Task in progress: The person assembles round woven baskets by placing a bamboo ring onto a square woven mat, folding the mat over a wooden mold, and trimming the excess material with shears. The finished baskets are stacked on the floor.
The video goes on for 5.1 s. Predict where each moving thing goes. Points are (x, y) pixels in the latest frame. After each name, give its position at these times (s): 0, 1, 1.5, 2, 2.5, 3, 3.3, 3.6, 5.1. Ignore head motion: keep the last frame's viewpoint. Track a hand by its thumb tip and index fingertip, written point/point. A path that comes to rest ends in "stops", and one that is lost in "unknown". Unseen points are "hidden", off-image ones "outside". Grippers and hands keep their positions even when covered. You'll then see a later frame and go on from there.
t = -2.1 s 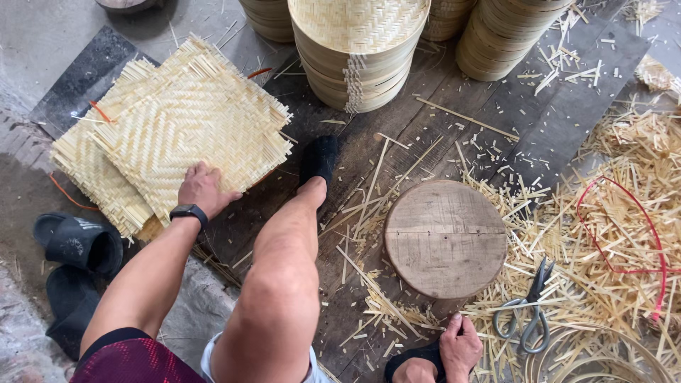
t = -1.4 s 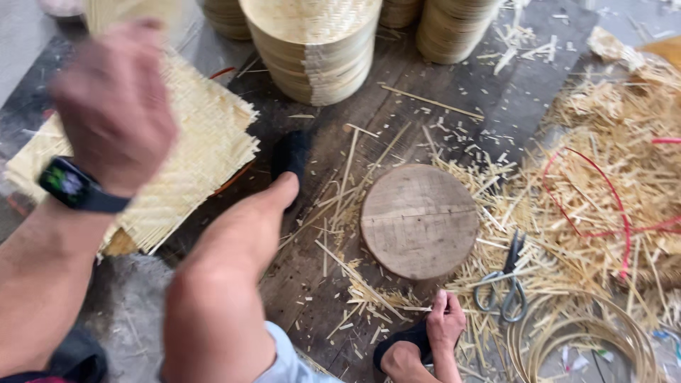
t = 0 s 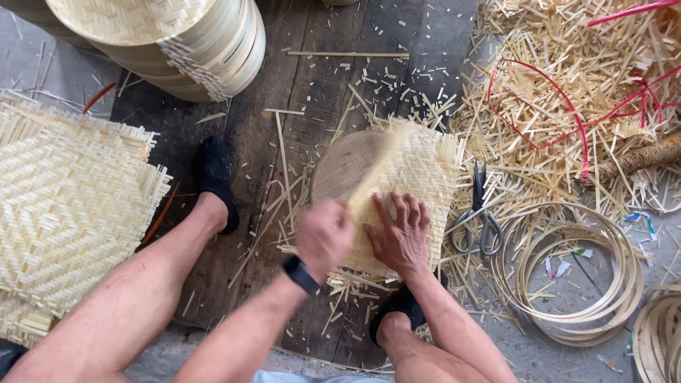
square woven bamboo mat: (404, 197) (362, 200) (353, 195) (380, 184) stops
thin bamboo ring: hidden hidden (593, 291) (579, 214) (462, 276) (453, 320) (451, 320) (453, 325) (457, 255)
left hand: (346, 211)/(345, 216) (314, 188)/(306, 181) (307, 184)/(295, 176) (400, 169)/(420, 166) (421, 202)/(434, 224) (414, 194)/(409, 247) (394, 185)/(402, 243) (387, 183)/(401, 242) (393, 194)/(393, 229)
right hand: (366, 229)/(376, 197) (504, 262)/(528, 261) (560, 322)/(553, 319) outside (459, 243)/(485, 181) (398, 247)/(438, 236) (395, 239)/(429, 233) (395, 231)/(427, 234) (513, 175)/(534, 208)

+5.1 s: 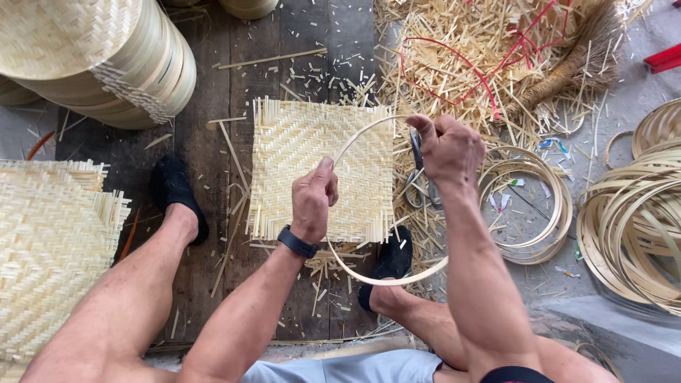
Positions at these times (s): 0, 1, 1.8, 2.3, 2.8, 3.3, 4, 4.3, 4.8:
thin bamboo ring: (392, 200) (350, 145) (333, 160) (320, 152) (317, 167) (314, 167) (318, 173) (316, 175) (324, 167)
left hand: (324, 162)/(332, 192) (246, 134)/(262, 152) (238, 135)/(243, 158) (233, 146)/(245, 157) (256, 170)/(254, 159) (255, 170)/(248, 166) (261, 175)/(255, 176) (260, 174)/(255, 175) (311, 107)/(309, 107)
right hand: (414, 119)/(443, 146) (447, 131)/(425, 129) (427, 131)/(429, 167) (389, 157)/(393, 153) (377, 168)/(381, 166) (372, 169)/(377, 167) (377, 174)/(381, 174) (376, 177)/(379, 177) (289, 229)/(294, 191)

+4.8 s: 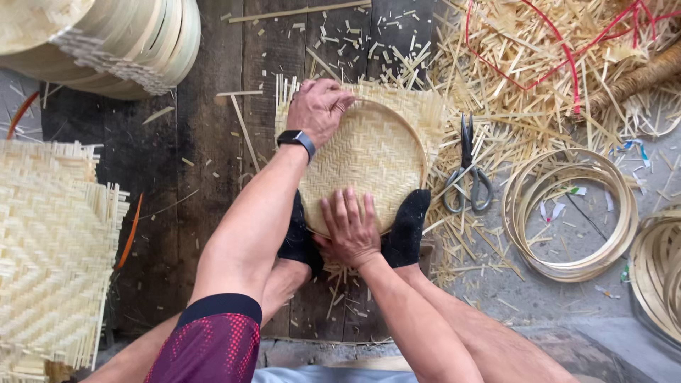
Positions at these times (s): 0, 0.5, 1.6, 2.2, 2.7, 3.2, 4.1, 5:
square woven bamboo mat: (362, 165) (355, 168) (350, 172) (350, 175) (351, 182) (354, 184) (359, 173) (370, 164)
thin bamboo ring: (360, 170) (358, 162) (354, 165) (353, 171) (351, 180) (353, 186) (358, 177) (369, 166)
left hand: (352, 96)/(350, 93) (343, 95)/(345, 96) (349, 90)/(343, 97) (350, 96)/(331, 93) (291, 140)/(289, 159) (296, 140)/(294, 156) (288, 153)/(271, 148) (260, 136)/(277, 138)
right hand: (313, 235)/(323, 196) (361, 100)/(362, 95) (398, 114)/(392, 145) (370, 85)/(368, 91) (304, 121)/(338, 121) (315, 107)/(337, 91) (428, 191)/(437, 177) (479, 179)/(446, 179)

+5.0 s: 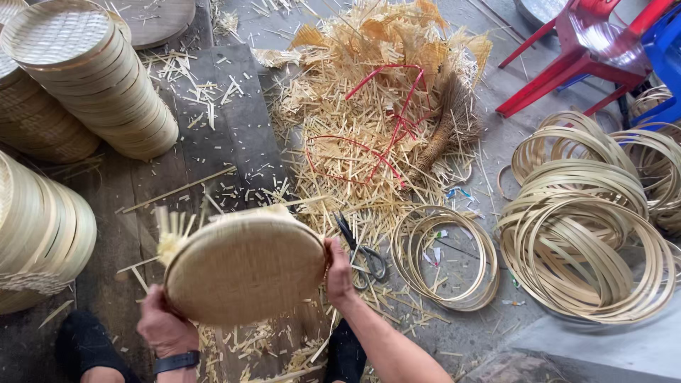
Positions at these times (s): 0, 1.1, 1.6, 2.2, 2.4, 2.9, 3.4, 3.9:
square woven bamboo mat: (247, 268) (264, 321) (261, 320) (249, 314) stops
round wooden mold: hidden (264, 320) (262, 319) (253, 313) (250, 314) stops
thin bamboo ring: (247, 270) (263, 320) (261, 317) (251, 311) stops
metal shears: (355, 251) (355, 251) (351, 258) (334, 281) (318, 280) (322, 284) (323, 277) (328, 276)
left hand: (148, 291)/(168, 287) (250, 332)/(209, 311) (298, 288)/(247, 278) (291, 309)/(262, 278) (291, 310)/(260, 277) (289, 322)/(271, 280) (281, 331)/(272, 284) (275, 341)/(280, 294)
right hand: (338, 241)/(319, 253) (276, 304)/(273, 265) (357, 289)/(369, 267) (315, 296)/(319, 301) (312, 297)/(320, 304) (326, 295)/(345, 286) (329, 278)/(336, 274) (338, 273)/(341, 271)

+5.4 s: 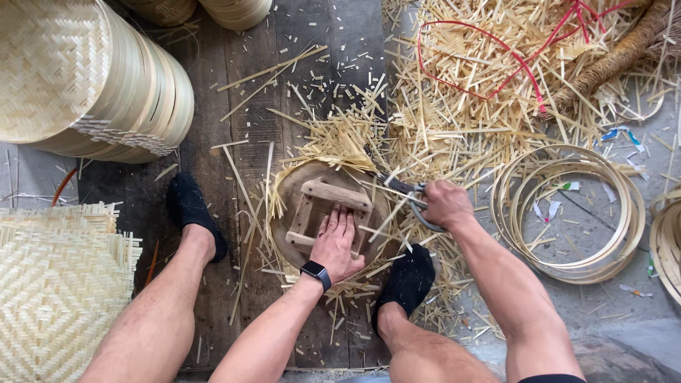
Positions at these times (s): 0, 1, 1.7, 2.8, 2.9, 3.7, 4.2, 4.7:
metal shears: (412, 195) (417, 199) (386, 185) (410, 195) (413, 198) (390, 188) (397, 206) (392, 193)
left hand: (362, 259)/(348, 212) (352, 251)/(337, 212) (363, 239)/(335, 194) (331, 258)/(353, 224) (353, 238)/(325, 206) (355, 253)/(338, 212) (356, 260)/(342, 218) (352, 263)/(341, 219)
right hand: (427, 204)/(432, 199) (418, 208)/(434, 198) (387, 190)/(404, 173) (419, 201)/(431, 196) (433, 200)/(435, 193) (402, 197)/(416, 185) (413, 221)/(425, 209) (405, 197)/(414, 190)

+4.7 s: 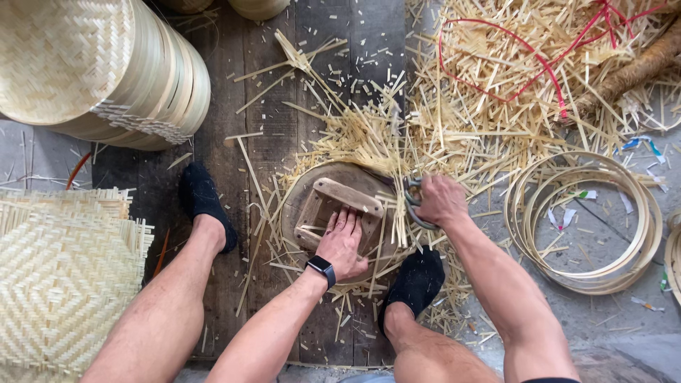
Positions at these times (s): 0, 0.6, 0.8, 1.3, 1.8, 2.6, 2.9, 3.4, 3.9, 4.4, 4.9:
square woven bamboo mat: (340, 221) (341, 222) (341, 222) hidden hidden hidden hidden hidden hidden hidden (368, 163)
round wooden mold: (340, 221) (341, 222) (341, 222) (344, 225) (350, 224) (345, 219) (340, 218) (344, 214) (351, 188) (348, 189) (374, 181)
thin bamboo ring: (340, 221) (341, 222) (341, 222) (344, 225) (350, 224) (345, 219) (340, 218) (344, 214) (351, 188) (348, 189) (371, 169)
metal shears: (408, 190) (428, 200) (409, 189) (482, 158) (485, 163) stops
left hand: (364, 259)/(355, 214) (332, 267)/(352, 234) (331, 268)/(351, 237) (350, 252)/(353, 237) (369, 175)/(368, 164) (318, 159)/(303, 168) (301, 184)/(293, 183) (289, 215)/(288, 220) (331, 240)/(328, 243) (321, 232)/(320, 238) (339, 214)/(321, 184)
right hand: (421, 196)/(430, 189) (437, 200)/(445, 198) (415, 205)/(424, 179) (470, 173)/(484, 181) (404, 215)/(410, 214) (397, 230)/(406, 229) (394, 228)/(401, 226) (396, 226)/(405, 223) (404, 215)/(405, 212) (406, 208)/(417, 200) (389, 176)/(373, 168)

